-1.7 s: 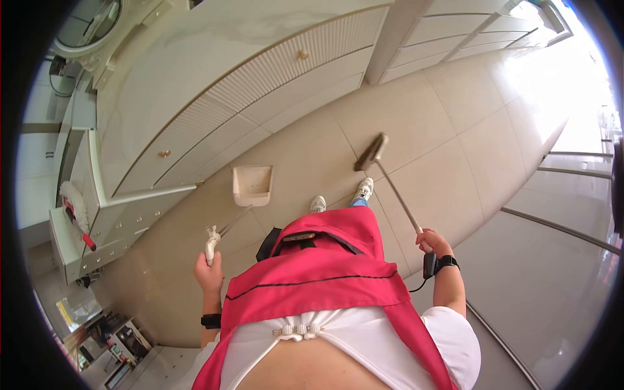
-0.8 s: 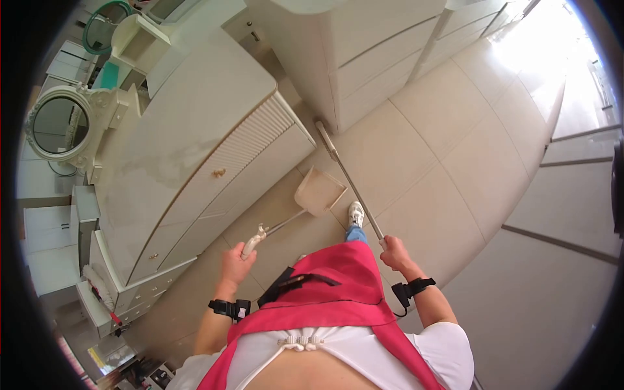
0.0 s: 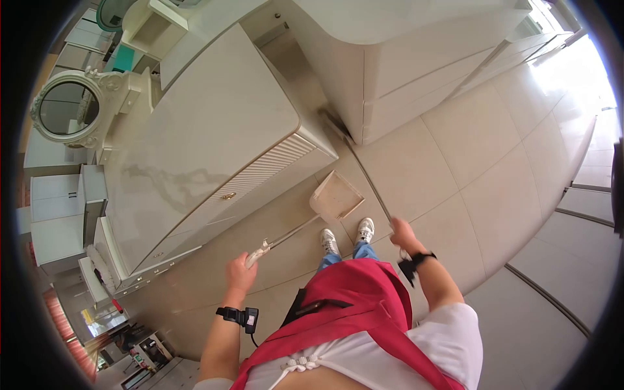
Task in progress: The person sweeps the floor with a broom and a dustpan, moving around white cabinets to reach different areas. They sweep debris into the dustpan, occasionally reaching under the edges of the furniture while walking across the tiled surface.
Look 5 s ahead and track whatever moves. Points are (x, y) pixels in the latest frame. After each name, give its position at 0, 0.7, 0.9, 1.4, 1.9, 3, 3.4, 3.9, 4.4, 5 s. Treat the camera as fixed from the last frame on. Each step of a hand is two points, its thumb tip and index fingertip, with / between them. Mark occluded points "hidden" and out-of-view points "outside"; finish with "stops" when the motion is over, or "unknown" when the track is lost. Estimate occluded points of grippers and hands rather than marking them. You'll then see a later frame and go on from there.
white long-handled broom: (365, 173) (340, 137) (347, 158) (361, 210) (337, 258) (396, 260) (429, 195) (457, 268) (394, 307) (430, 275)
beige long-handled dustpan: (334, 199) (335, 194) (334, 198) (304, 240) (265, 276) (310, 265) (394, 214) (464, 185) (487, 184) (479, 198)
left hand: (255, 260)/(250, 260) (261, 263)/(256, 262) (261, 263)/(257, 262) (242, 306)/(236, 308) (231, 331)/(225, 334) (246, 309)/(238, 309) (296, 261)/(284, 262) (394, 182)/(385, 177) (461, 155)/(453, 153) (465, 153)/(459, 148)
right hand: (393, 235)/(391, 220) (360, 181)/(357, 170) (369, 201)/(367, 190) (383, 265)/(387, 247) (362, 309)/(363, 294) (397, 309)/(398, 304) (433, 243)/(432, 235) (436, 318)/(440, 312) (343, 328)/(348, 327) (423, 269)/(423, 276)

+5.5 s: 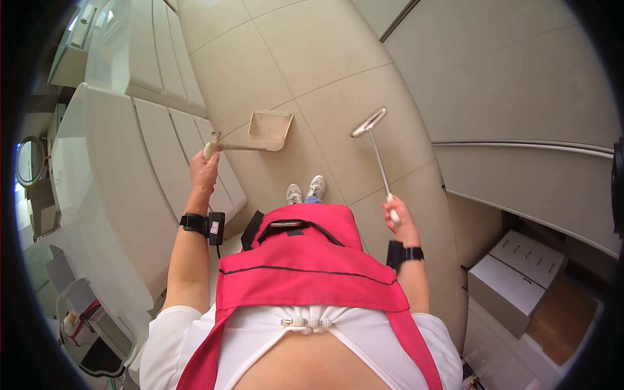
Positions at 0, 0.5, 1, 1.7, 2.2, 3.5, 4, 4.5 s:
white long-handled broom: (379, 162) (409, 222) (382, 159) (425, 195) (408, 120) (362, 96) (319, 44) (349, 102)
beige long-handled dustpan: (269, 132) (282, 129) (287, 133) (281, 107) (288, 86) (254, 83) (246, 87) (225, 87)
left hand: (217, 152)/(217, 155) (218, 151)/(217, 155) (220, 154)/(219, 159) (216, 154)/(216, 155) (217, 142)/(216, 143) (219, 133)/(217, 136) (219, 136)/(217, 140) (199, 137)/(200, 141)
right hand: (387, 205)/(390, 201) (402, 226)/(403, 231) (379, 196)/(381, 190) (419, 199)/(423, 200) (380, 115)/(380, 117) (359, 104)/(363, 102) (332, 57)/(333, 56) (362, 106)/(363, 107)

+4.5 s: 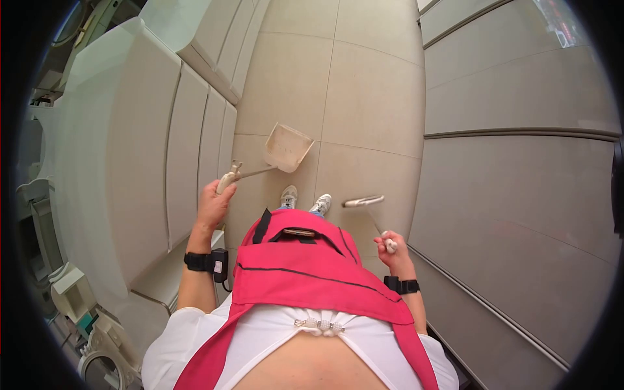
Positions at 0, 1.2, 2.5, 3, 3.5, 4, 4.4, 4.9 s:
white long-handled broom: (375, 222) (350, 124) (297, 76) (367, 51) (415, 85) (417, 190) (418, 188) (417, 87)
beige long-handled dustpan: (287, 149) (290, 143) (309, 123) (329, 68) (365, 29) (361, 31) (362, 38) (357, 26)
left hand: (236, 186)/(234, 188) (254, 207)/(255, 214) (313, 202)/(316, 208) (310, 111)/(311, 119) (321, 28)/(316, 32) outside/(296, 4) stops
right hand: (382, 234)/(383, 234) (392, 156)/(383, 150) (328, 78)/(328, 76) (400, 69)/(398, 70) (440, 133)/(435, 128) (393, 197)/(393, 199) (398, 175)/(398, 177) (386, 87)/(391, 95)

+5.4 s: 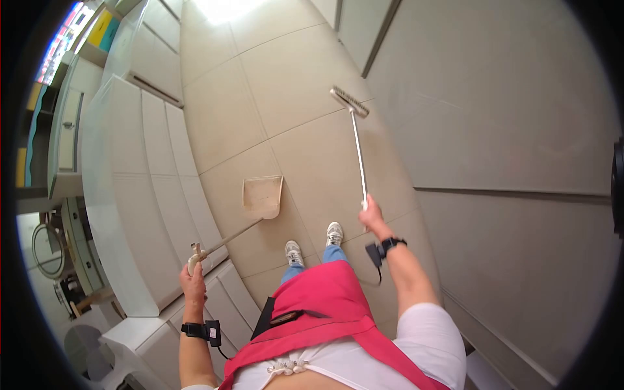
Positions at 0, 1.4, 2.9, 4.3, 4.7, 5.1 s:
white long-handled broom: (359, 154) (351, 242) (296, 186) (285, 211) (282, 204) (274, 133)
beige long-handled dustpan: (262, 198) (229, 236) (182, 229) (260, 290) (253, 275) (240, 224)
left hand: (198, 262)/(200, 265) (199, 266)/(201, 269) (184, 291)/(189, 295) (292, 355)/(300, 353) (294, 357)/(303, 353) (269, 325)/(280, 322)
right hand: (362, 212)/(366, 195) (368, 291)/(372, 276) (375, 235)/(361, 221) (331, 176)/(327, 177) (321, 180)/(318, 184) (310, 104)/(305, 105)

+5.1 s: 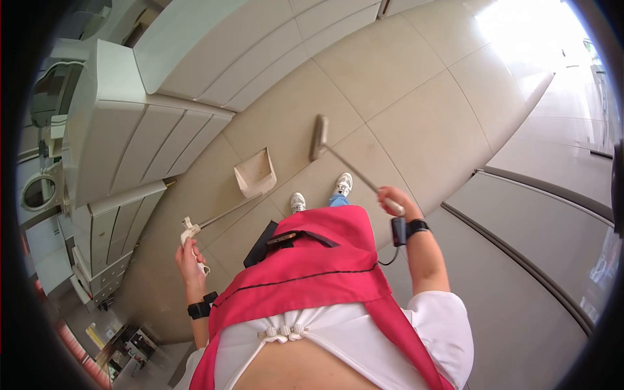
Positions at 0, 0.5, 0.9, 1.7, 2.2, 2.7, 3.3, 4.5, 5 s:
white long-handled broom: (351, 168) (397, 154) (360, 127) (339, 112) (385, 109) (333, 90) (313, 73) (434, 114) (367, 164)
beige long-handled dustpan: (255, 175) (285, 136) (291, 145) (272, 142) (259, 122) (243, 121) (271, 108) (473, 19) (479, 56)
left hand: (187, 237)/(193, 242) (196, 225)/(202, 230) (208, 215)/(212, 221) (198, 206)/(196, 207) (193, 194)/(189, 199) (191, 209)/(185, 216) (202, 199)/(192, 207) outside outside
right hand: (381, 201)/(381, 195) (417, 204)/(417, 191) (377, 155)/(377, 157) (370, 160)/(366, 146) (409, 152)/(409, 151) (365, 143)/(362, 140) (351, 95)/(347, 91) (400, 138)/(407, 142) (325, 132)/(327, 147)

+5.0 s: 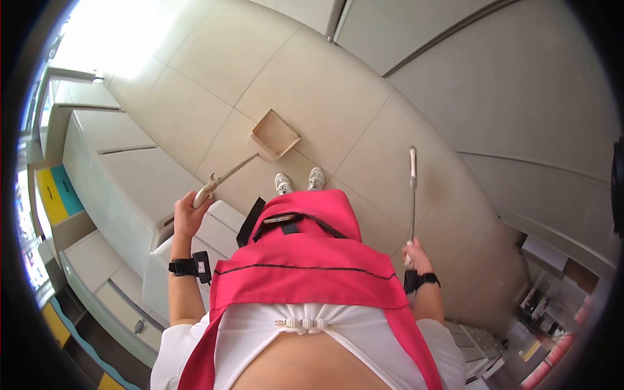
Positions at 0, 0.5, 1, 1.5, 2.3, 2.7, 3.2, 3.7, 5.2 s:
white long-handled broom: (412, 207) (342, 172) (384, 155) (376, 113) (343, 120) (347, 125) (317, 104) (359, 152) (358, 157)
beige long-handled dustpan: (274, 136) (289, 147) (277, 138) (268, 118) (267, 126) (265, 131) (264, 132) (260, 144) (242, 146)
left hand: (209, 200)/(201, 204) (224, 192)/(214, 194) (220, 192)/(212, 194) (220, 186)/(213, 191) (218, 187)/(212, 188) (218, 187)/(214, 186) (218, 188)/(213, 190) (220, 183)/(216, 181) (200, 199)/(194, 198)
right hand: (403, 251)/(407, 241) (323, 184)/(325, 182) (387, 191)/(389, 188) (355, 122)/(356, 122) (368, 180)/(369, 162) (388, 181)/(383, 164) (352, 147)/(346, 135) (399, 205)/(396, 190) (376, 216)/(380, 198)

